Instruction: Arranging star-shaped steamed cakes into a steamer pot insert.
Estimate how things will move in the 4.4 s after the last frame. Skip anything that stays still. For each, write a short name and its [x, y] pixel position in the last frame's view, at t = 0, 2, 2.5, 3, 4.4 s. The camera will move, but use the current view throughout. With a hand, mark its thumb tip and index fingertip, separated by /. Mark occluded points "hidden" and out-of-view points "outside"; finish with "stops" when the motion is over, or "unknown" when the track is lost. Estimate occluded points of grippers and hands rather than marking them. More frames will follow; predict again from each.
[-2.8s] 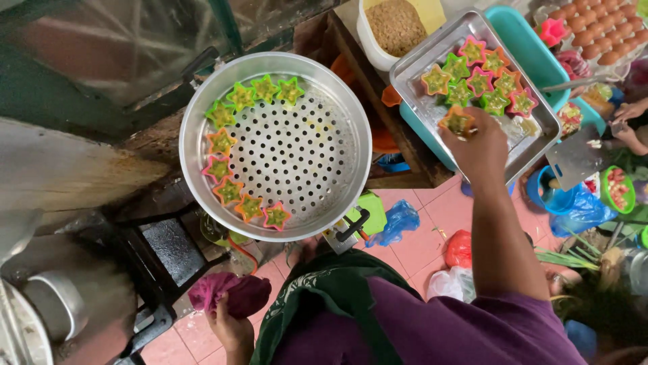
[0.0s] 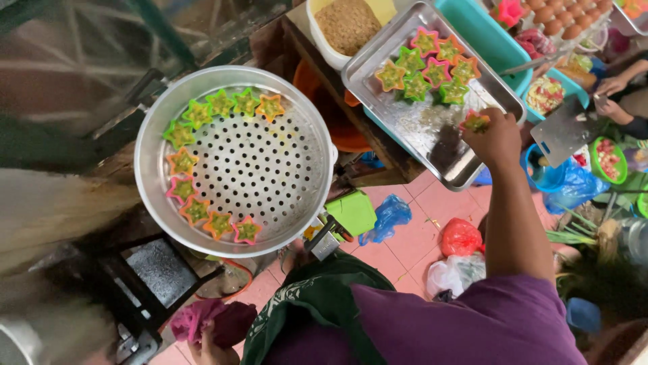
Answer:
pink star mold: [474, 124] [293, 121] stops
green star mold: [453, 91] [446, 90] [455, 98] [453, 103] [299, 143]
right hand: [462, 135]/[481, 117] [428, 98]/[445, 80] [453, 113]/[481, 83] [443, 116]/[464, 94] [298, 155]/[311, 138]

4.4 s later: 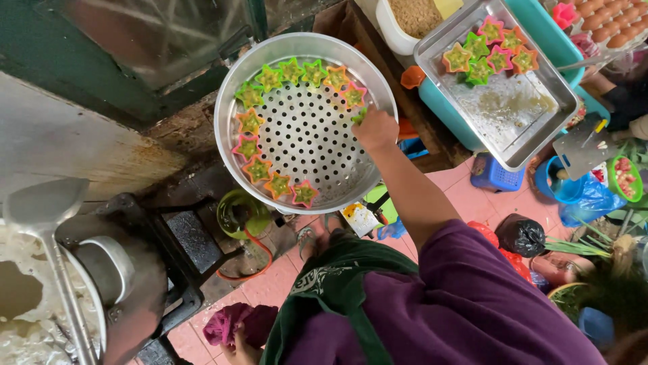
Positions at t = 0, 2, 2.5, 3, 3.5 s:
orange star mold: [524, 60] [524, 71] [477, 102] [353, 138] [355, 140]
magenta cloth: [239, 324] hidden [262, 259] [244, 290] [239, 295]
right hand: [360, 126]/[373, 112] [516, 79]/[534, 66] [471, 116]/[481, 88] [357, 148]/[354, 126] [359, 148]/[364, 128]

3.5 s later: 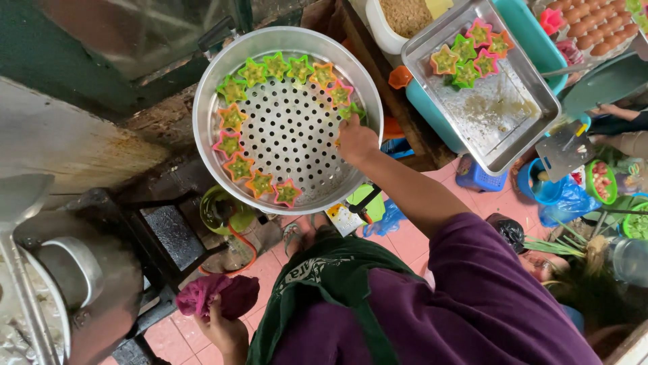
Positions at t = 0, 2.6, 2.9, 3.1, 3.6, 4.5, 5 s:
deep orange star mold: [499, 43] [512, 103] [516, 111] [483, 109] [335, 160] [342, 168] [342, 162]
magenta cloth: [217, 295] hidden hidden [246, 269] [237, 304] stops
right hand: [343, 147]/[349, 127] [514, 112]/[519, 91] [515, 119]/[521, 100] [485, 119]/[488, 92] [348, 162]/[334, 150] [350, 163]/[339, 165] [497, 75]/[501, 45]

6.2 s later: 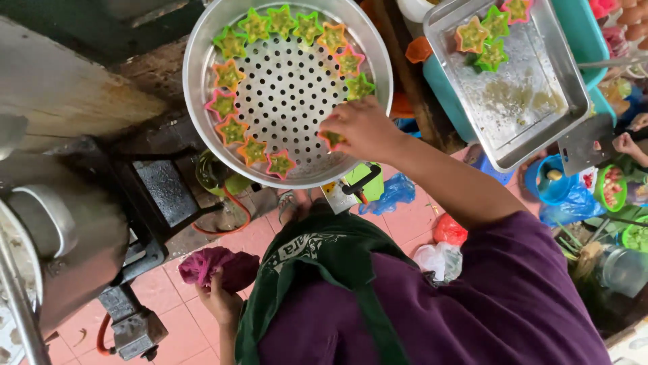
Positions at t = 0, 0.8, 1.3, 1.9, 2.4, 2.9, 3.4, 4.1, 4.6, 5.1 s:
pink star mold: [331, 137] [319, 164] [322, 158] stops
green star mold: [491, 55] [491, 55] [490, 48] [497, 69] [414, 84] [307, 125] [299, 142] stops
magenta cloth: [218, 268] [212, 282] [219, 269] [226, 267] [225, 269] [223, 300] [224, 301] [225, 293] hidden hidden
left hand: [216, 274]/[208, 268] [211, 286]/[203, 282] [218, 274]/[207, 271] [228, 271]/[218, 269] [229, 273]/[219, 270] [227, 301]/[214, 302] [228, 305]/[218, 303] [230, 295]/[217, 292] unknown
right hand: [339, 145]/[327, 126] [325, 159]/[317, 159] [477, 58]/[505, 16] [490, 86]/[519, 42] [418, 103]/[419, 52] [317, 128]/[285, 110] [311, 134]/[278, 134] [315, 129]/[275, 136] [480, 43]/[485, 2] [470, 52]/[469, 22]

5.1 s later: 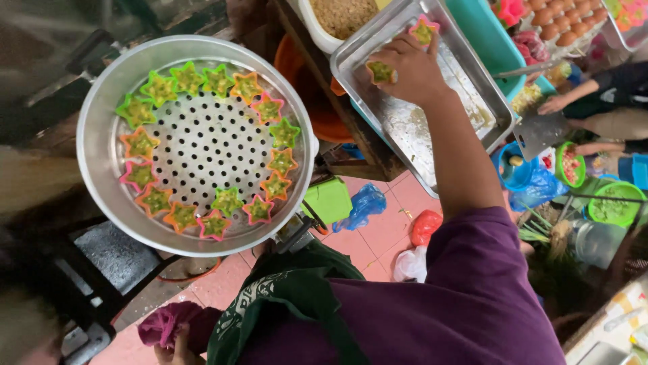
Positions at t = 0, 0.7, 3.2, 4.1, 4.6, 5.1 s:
light orange star mold: [381, 71] [288, 116] [197, 189] stops
green star mold: [400, 56] [400, 56] [400, 75] [207, 135] [168, 168] [169, 171]
magenta cloth: hidden [179, 347] hidden outside outside outside
right hand: [382, 88]/[374, 60] [287, 134]/[265, 109] [391, 88]/[415, 61] [209, 151]/[190, 125] [175, 181]/[152, 164] [174, 177]/[150, 166]

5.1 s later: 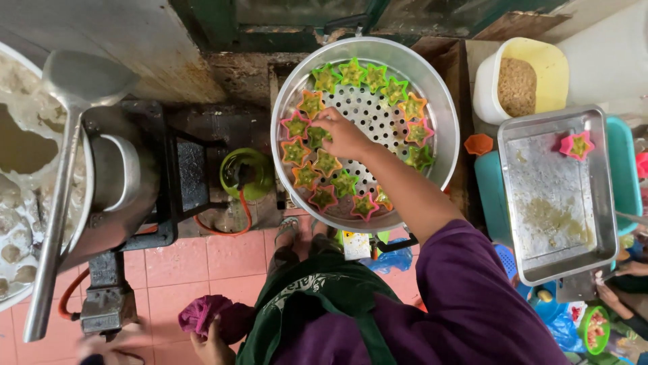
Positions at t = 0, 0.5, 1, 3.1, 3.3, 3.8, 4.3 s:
pink star mold: [577, 145] [577, 145] [580, 142] [336, 112] [336, 112] [336, 112] hidden
magenta cloth: [214, 316] hidden hidden hidden [244, 245] [398, 319] outside
right hand: [328, 143]/[314, 125] [517, 121]/[535, 103] [566, 144]/[578, 142] [378, 168]/[386, 153] [342, 259]/[345, 241] outside/[424, 358] outside

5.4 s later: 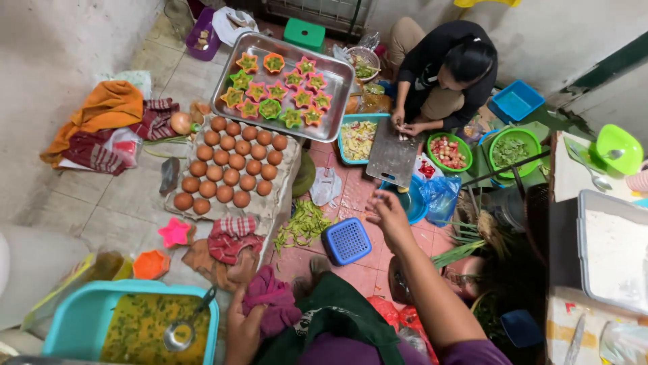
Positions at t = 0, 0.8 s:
magenta cloth: [270, 299] [255, 240]
left hand: [263, 307]/[263, 284] [257, 253]/[248, 235]
right hand: [375, 202]/[374, 194] [338, 114]/[335, 116]

